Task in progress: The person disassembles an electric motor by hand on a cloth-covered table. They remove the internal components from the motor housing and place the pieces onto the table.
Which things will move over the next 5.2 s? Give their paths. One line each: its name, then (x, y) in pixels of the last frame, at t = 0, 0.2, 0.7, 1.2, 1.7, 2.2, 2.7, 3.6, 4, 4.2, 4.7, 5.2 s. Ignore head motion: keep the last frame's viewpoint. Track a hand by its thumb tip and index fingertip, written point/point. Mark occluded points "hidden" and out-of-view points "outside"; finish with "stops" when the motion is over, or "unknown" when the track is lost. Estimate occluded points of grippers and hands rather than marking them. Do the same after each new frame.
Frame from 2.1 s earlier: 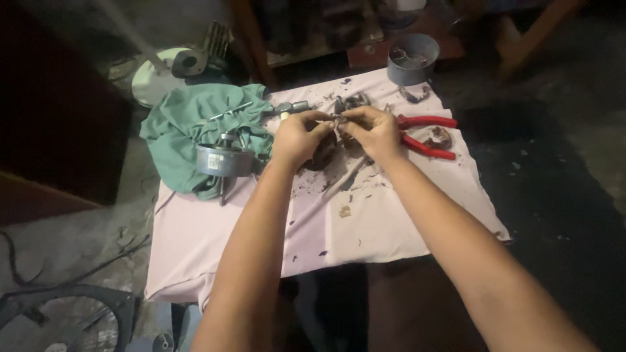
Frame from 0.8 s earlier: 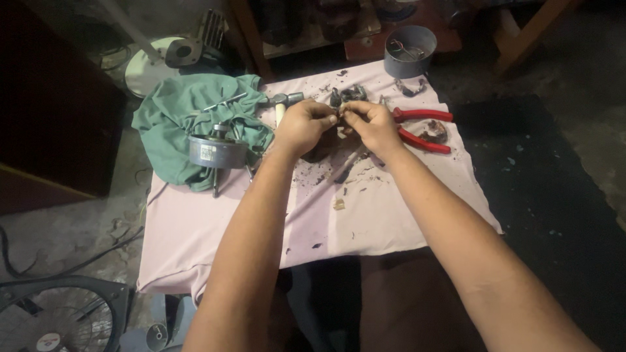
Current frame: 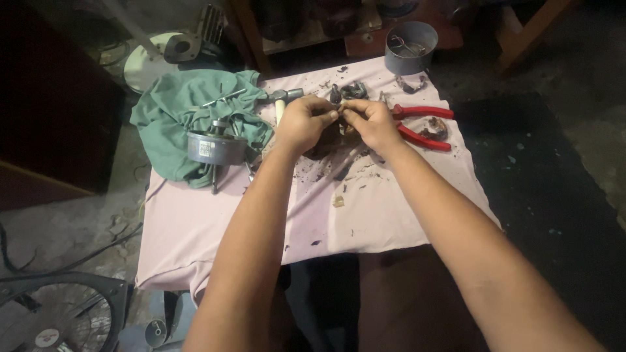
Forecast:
copper wire coil bundle: (342, 115) (341, 114) (357, 111) (355, 110) (355, 110) (354, 107) (374, 103) stops
left hand: (335, 115)/(332, 109) (334, 115)/(332, 108) (323, 115)/(327, 111) (328, 118)/(329, 110) (334, 114)/(332, 114) (324, 102)/(321, 104) (323, 110)/(324, 113) (324, 113)/(324, 112) (325, 114)/(327, 110) (332, 114)/(332, 111) (317, 111)/(322, 109) (331, 114)/(319, 119)
right hand: (344, 113)/(338, 109) (344, 114)/(338, 109) (356, 99)/(349, 97) (355, 100)/(349, 98) (355, 99)/(350, 95) (356, 100)/(354, 92) (341, 151)/(330, 136) (325, 156)/(323, 158) (328, 164)/(316, 160) (325, 159)/(317, 158) (355, 134)/(349, 128) (351, 132)/(345, 122)

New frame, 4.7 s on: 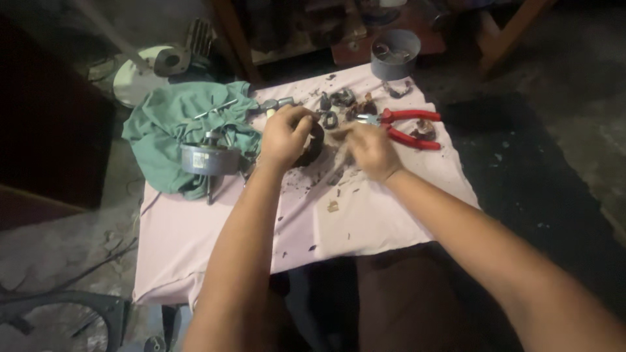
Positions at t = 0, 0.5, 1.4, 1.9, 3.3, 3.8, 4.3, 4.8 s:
flat brown sandpaper piece: (338, 134) (346, 138) (318, 152) (324, 148) hidden hidden hidden hidden
left hand: (308, 121)/(313, 119) (322, 123)/(311, 128) (318, 114)/(316, 120) (313, 111)/(312, 111) (317, 118)/(318, 120) (323, 119)/(322, 120) (322, 119)/(321, 114) (318, 118)/(318, 117)
right hand: (346, 141)/(340, 136) (342, 139)/(336, 130) (326, 162)/(315, 156) (326, 154)/(313, 145) (322, 163)/(308, 154) (316, 162)/(304, 157) (316, 162)/(306, 159) (318, 162)/(311, 158)

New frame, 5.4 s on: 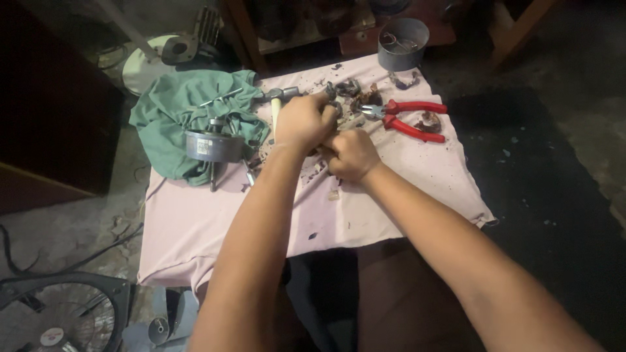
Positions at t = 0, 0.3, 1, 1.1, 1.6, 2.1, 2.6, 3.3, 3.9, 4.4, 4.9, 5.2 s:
left hand: (331, 109)/(329, 109) (325, 104)/(325, 103) (335, 110)/(318, 119) (332, 94)/(320, 103) (335, 93)/(323, 104) (330, 104)/(330, 101) (341, 107)/(327, 112) (337, 108)/(329, 112) (337, 107)/(327, 112) (328, 97)/(316, 111) (324, 99)/(322, 104) (325, 100)/(320, 105)
right hand: (322, 148)/(322, 147) (325, 144)/(327, 143) (327, 137)/(327, 132) (327, 137)/(326, 130) (319, 144)/(318, 142) (323, 144)/(317, 141) (322, 143)/(319, 143) (321, 149)/(318, 147) (322, 149)/(320, 142) (317, 144)/(312, 139) (311, 148)/(308, 145) (313, 148)/(309, 145)

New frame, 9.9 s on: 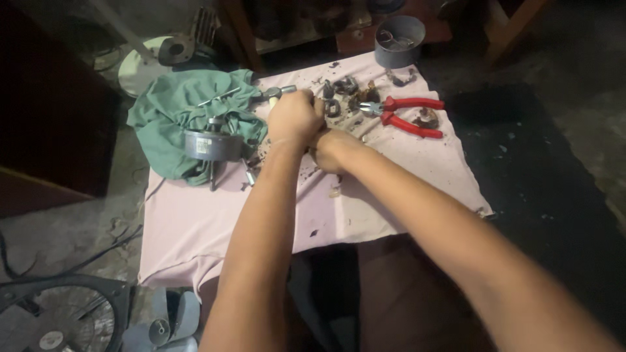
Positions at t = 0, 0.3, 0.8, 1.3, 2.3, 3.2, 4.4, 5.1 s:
right hand: (318, 150)/(315, 149) (318, 151)/(305, 144) (316, 146)/(317, 148) (313, 146)/(317, 146) (314, 148)/(316, 150) (319, 152)/(318, 152) (327, 163)/(313, 152) (324, 162)/(316, 154)

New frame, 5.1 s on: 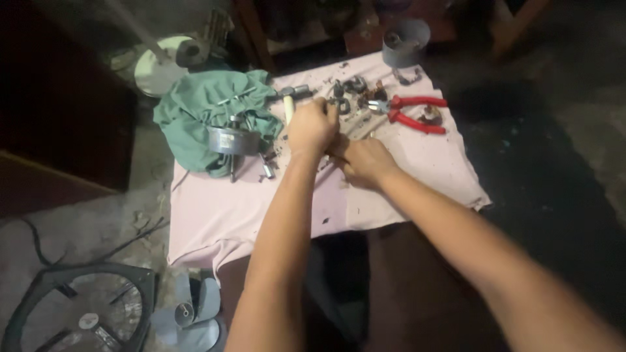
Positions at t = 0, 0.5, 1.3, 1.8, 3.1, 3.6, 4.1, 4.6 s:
dark ring-shaped motor stator: (330, 145) (330, 143) (331, 135) (329, 138) (317, 146) (326, 125) (327, 114) (336, 136)
flat brown sandpaper piece: (335, 154) hidden hidden hidden (371, 114) (371, 109) (367, 101) (345, 117)
left hand: (333, 105)/(327, 111) (332, 104)/(326, 111) (329, 101)/(324, 109) (328, 101)/(323, 109) (334, 118)/(317, 118) (323, 101)/(315, 102) (335, 127)/(325, 100) (342, 157)/(319, 112)
right hand: (335, 159)/(327, 151) (334, 156)/(328, 151) (333, 154)/(327, 149) (330, 158)/(323, 154) (379, 106)/(374, 104) (376, 107)/(371, 106) (370, 110)/(365, 98) (358, 128)/(353, 119)

